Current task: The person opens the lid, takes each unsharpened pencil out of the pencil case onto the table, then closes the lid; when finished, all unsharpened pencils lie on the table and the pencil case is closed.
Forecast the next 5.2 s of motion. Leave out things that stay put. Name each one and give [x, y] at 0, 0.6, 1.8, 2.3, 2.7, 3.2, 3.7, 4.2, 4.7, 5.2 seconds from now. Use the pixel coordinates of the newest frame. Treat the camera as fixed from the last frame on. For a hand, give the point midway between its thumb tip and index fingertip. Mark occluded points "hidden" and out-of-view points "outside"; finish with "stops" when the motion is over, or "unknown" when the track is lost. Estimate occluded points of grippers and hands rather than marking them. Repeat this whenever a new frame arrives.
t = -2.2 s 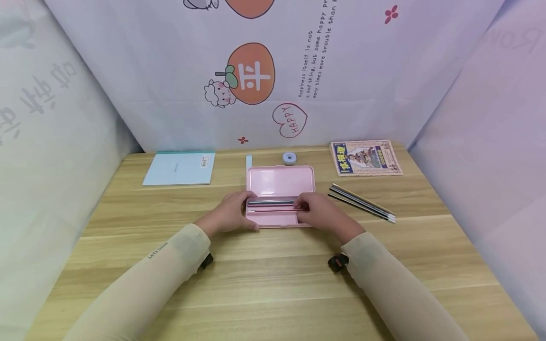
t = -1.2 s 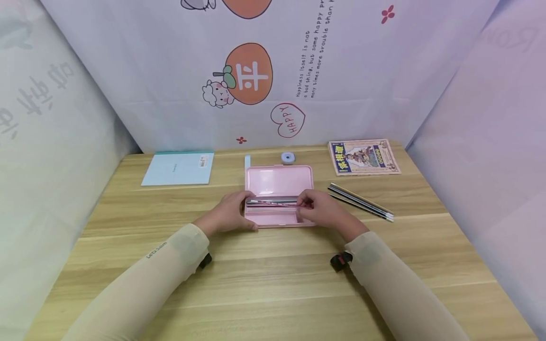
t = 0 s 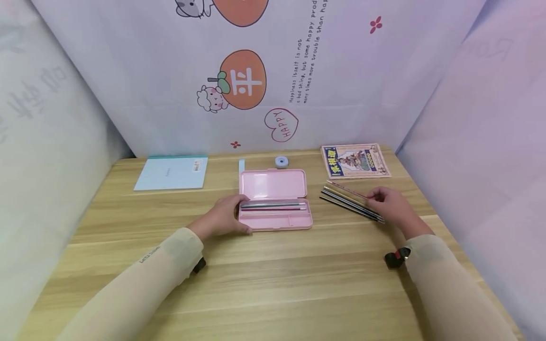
red and black striped pencil: [273, 208] [273, 208] [273, 208] [273, 208] [273, 210] [273, 213] [275, 211] [278, 206] [311, 194] [354, 188]
right hand: [373, 200] [370, 202] [352, 199] [305, 210] [299, 215] [295, 215] [296, 214] [302, 210] [334, 200] [374, 196]

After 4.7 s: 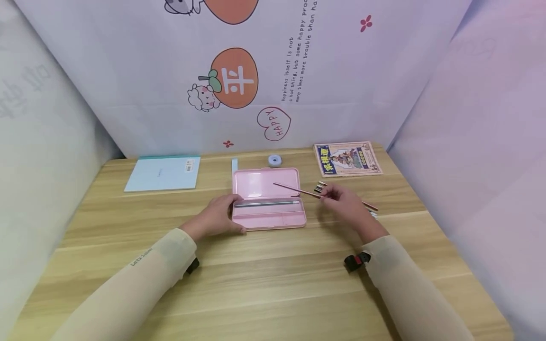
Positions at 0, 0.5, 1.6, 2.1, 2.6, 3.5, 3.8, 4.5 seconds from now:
red and black striped pencil: [305, 192] [346, 186] [348, 195] stops
right hand: [327, 198] [366, 193] [365, 200] [354, 198] [305, 209] [288, 214] stops

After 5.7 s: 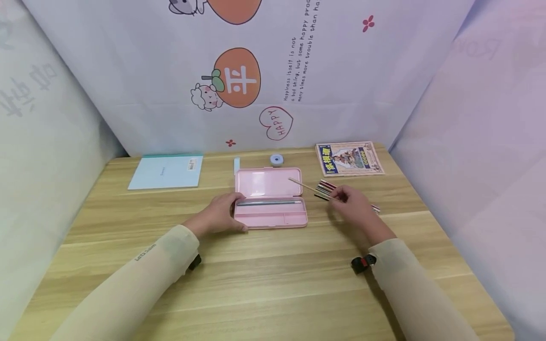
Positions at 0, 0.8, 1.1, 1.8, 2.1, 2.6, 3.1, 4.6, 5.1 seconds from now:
light wooden pencil: [317, 191] [350, 191] stops
right hand: [337, 199] [369, 196] [366, 195] [348, 194] [312, 202] [295, 208] [291, 211] [286, 213] [284, 208]

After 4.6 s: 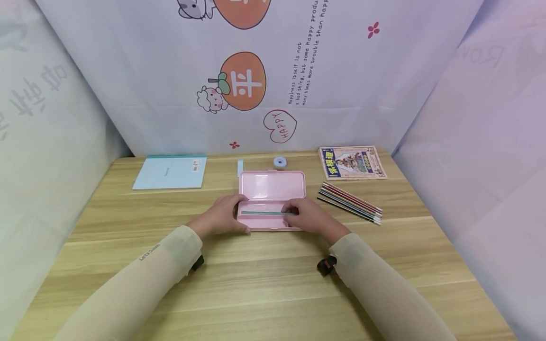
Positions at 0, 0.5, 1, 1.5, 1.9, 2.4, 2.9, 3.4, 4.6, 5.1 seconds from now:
teal pencil: [272, 213] [269, 207] [291, 201] [332, 199] [340, 204] [339, 209] [338, 210] [332, 207] [332, 207] hidden
right hand: [289, 216] [287, 211] [308, 206] [348, 206] [358, 210] [355, 212] [350, 209] [326, 189] [310, 174] [309, 198]

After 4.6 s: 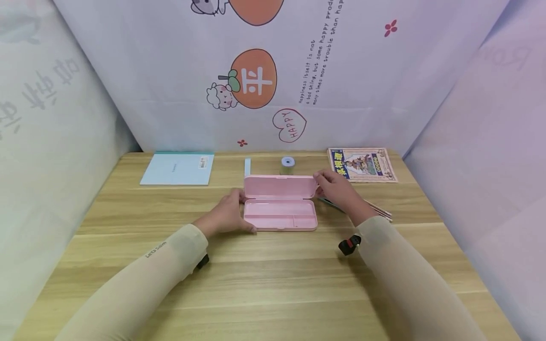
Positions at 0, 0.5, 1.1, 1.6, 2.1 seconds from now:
right hand: [318, 176] [316, 199] [309, 213] stops

